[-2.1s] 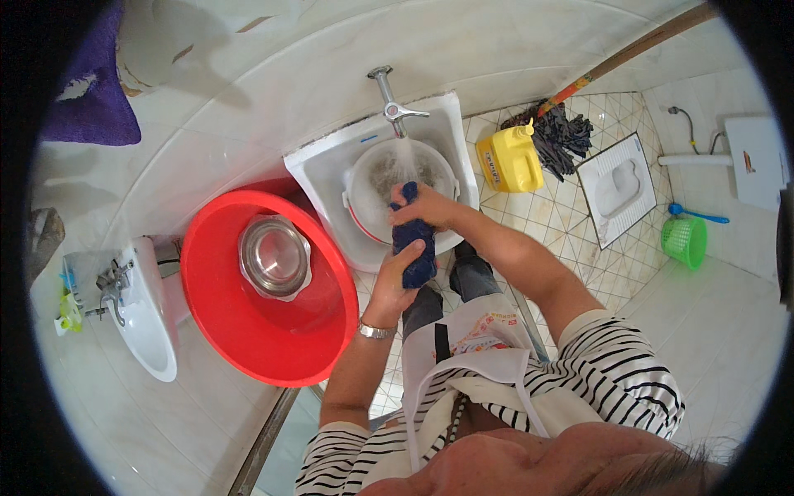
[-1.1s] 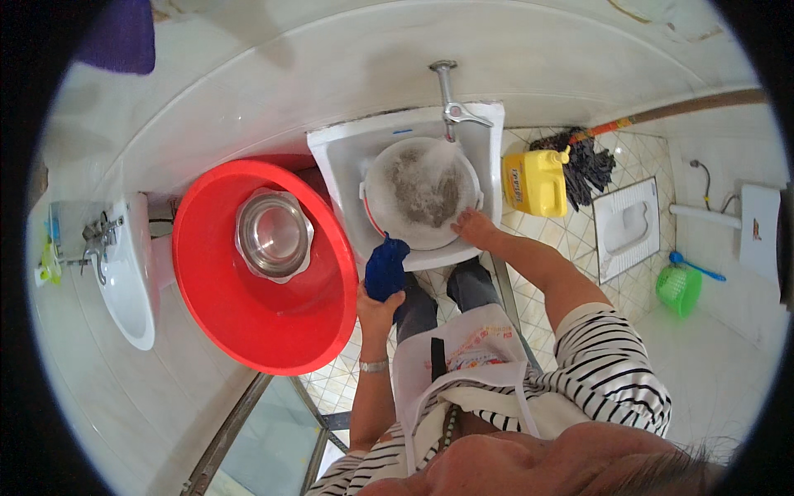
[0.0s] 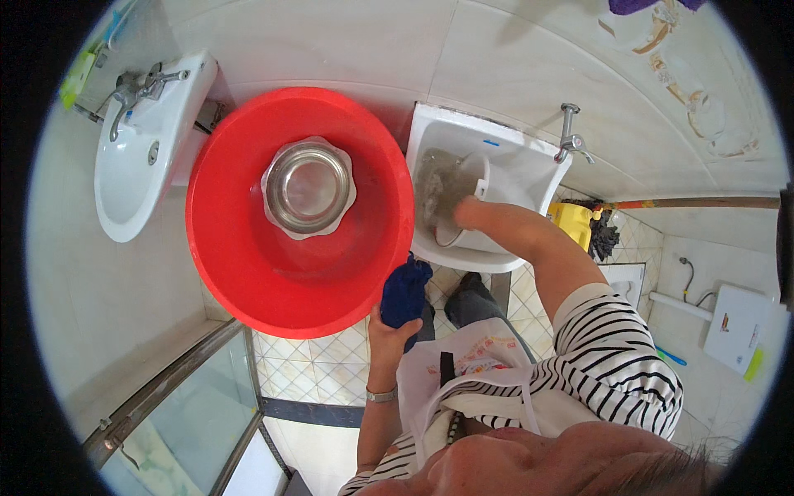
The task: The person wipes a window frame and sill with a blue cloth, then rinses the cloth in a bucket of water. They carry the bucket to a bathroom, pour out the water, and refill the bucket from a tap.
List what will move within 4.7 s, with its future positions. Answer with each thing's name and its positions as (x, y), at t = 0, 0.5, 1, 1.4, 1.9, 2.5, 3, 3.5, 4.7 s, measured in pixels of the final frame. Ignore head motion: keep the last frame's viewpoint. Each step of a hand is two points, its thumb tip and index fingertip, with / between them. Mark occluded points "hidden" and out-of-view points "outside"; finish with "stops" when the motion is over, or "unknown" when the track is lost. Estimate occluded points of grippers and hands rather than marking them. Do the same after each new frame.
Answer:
dark blue cloth: (404, 291) (394, 287) (371, 266) (423, 271) (438, 288) (460, 245) (482, 207) stops
white plastic bucket: (464, 201) (494, 210) (525, 257) (529, 242) (495, 201) (485, 201) (500, 207) (500, 207) (480, 206)
left hand: (422, 322)/(399, 295) (395, 321)/(381, 292) (376, 297)/(365, 272) (447, 305)/(431, 277) (466, 314)/(453, 294) (490, 263)/(476, 245) (439, 271)/(432, 264) (392, 314)/(391, 309) (445, 232)/(438, 228)
right hand: (469, 226)/(466, 225) (473, 236)/(467, 234) (527, 269)/(523, 264) (539, 244)/(530, 236) (495, 254)/(495, 253) (473, 256)/(474, 255) (493, 269)/(492, 258) (513, 320)/(507, 308) (516, 329)/(512, 321)

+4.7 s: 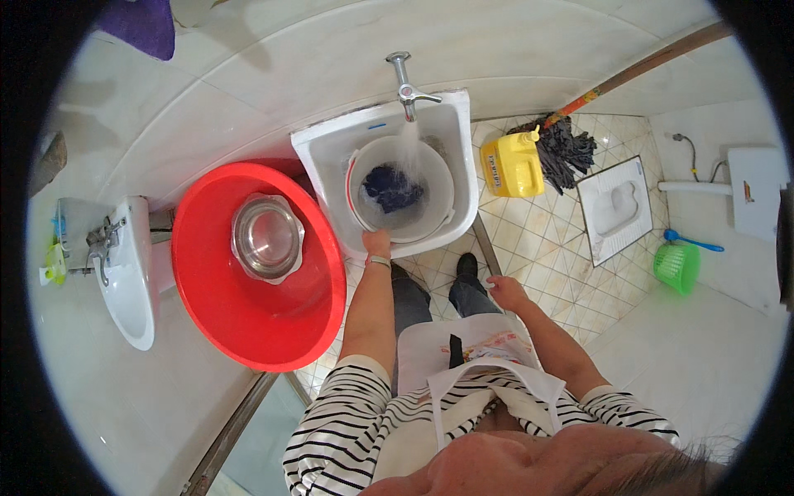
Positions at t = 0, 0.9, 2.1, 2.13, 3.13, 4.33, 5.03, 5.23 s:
white plastic bucket: (401, 188) (390, 190) (385, 191) (384, 191) (397, 183) stops
left hand: (384, 228)/(379, 226) (359, 230)/(350, 233) (373, 231)/(355, 233) (372, 232)/(355, 234) (378, 283)/(380, 283) (361, 332)/(364, 336) (368, 328)/(373, 329) (367, 328)/(373, 329)
right hand: (494, 289)/(489, 281) (487, 278)/(482, 271) (475, 275)/(470, 268) (474, 275)/(470, 269) (473, 282)/(468, 275) (509, 281)/(506, 272) (540, 263)/(537, 255) (531, 268)/(526, 259)

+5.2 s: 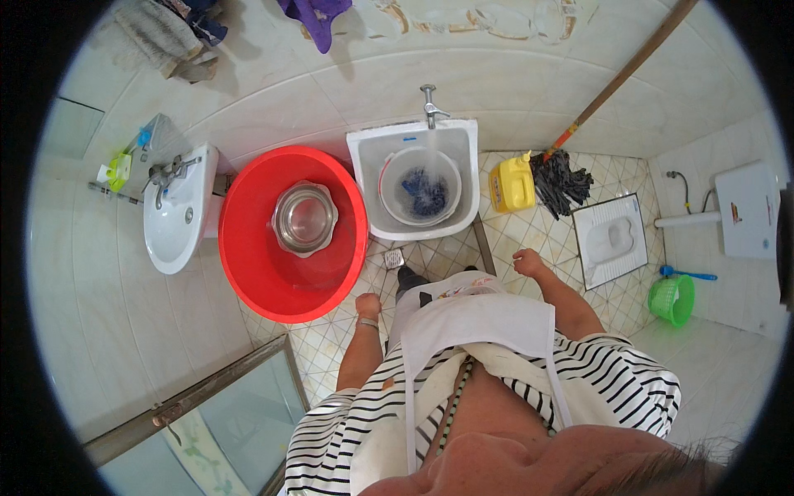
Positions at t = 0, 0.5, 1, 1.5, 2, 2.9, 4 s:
dark blue cloth: (424, 192) (424, 192) (424, 192) (424, 192) (424, 192) (408, 198) (412, 184)
left hand: (374, 294)/(379, 297) (376, 300)/(380, 306) (377, 303)/(377, 303) (376, 300)/(375, 303) (382, 286)/(382, 282) (393, 212)/(406, 216) (424, 191)/(417, 176)
right hand: (517, 263)/(514, 257) (513, 262)/(511, 256) (509, 264)/(507, 258) (506, 265)/(505, 259) (467, 232)/(461, 225) (410, 209)/(413, 206) (422, 200)/(423, 179)

